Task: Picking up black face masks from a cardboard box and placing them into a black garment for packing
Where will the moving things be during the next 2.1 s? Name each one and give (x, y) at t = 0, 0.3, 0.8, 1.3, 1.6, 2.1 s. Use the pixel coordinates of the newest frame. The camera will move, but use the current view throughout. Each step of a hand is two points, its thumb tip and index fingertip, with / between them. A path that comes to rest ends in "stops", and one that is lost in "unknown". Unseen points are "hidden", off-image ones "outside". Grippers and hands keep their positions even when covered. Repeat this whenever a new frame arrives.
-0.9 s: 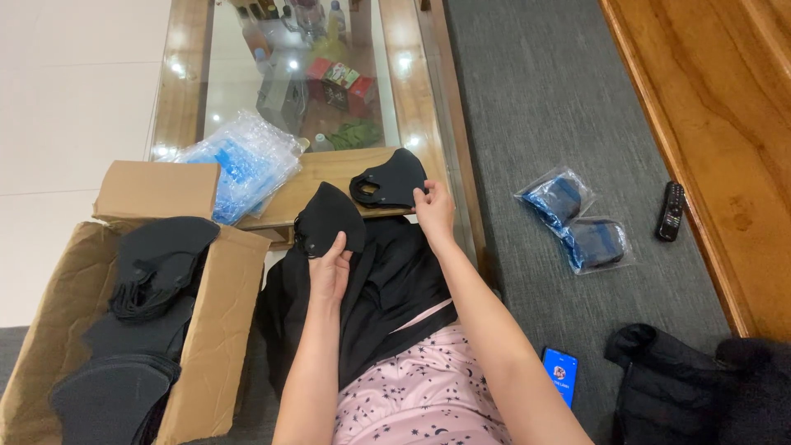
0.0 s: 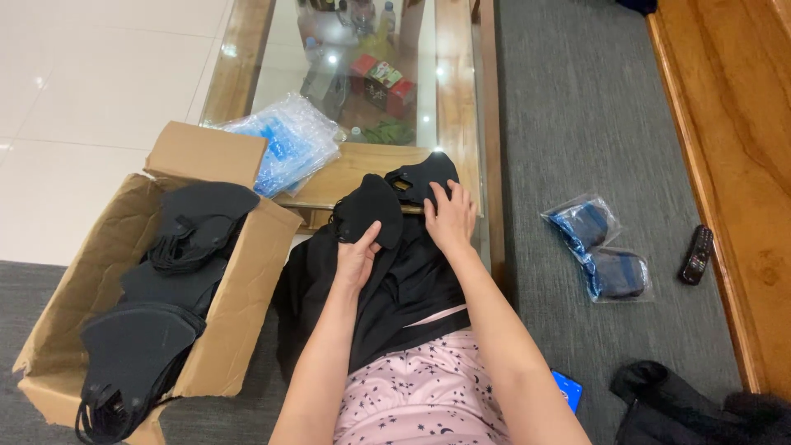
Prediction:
black face mask: hidden hidden hidden (383, 194) (386, 194) (411, 164)
right hand: (427, 199)/(432, 186) (421, 192)/(427, 169) (377, 194)/(377, 179) (387, 223)/(388, 216) (394, 218)/(393, 215) (430, 188)/(430, 183)

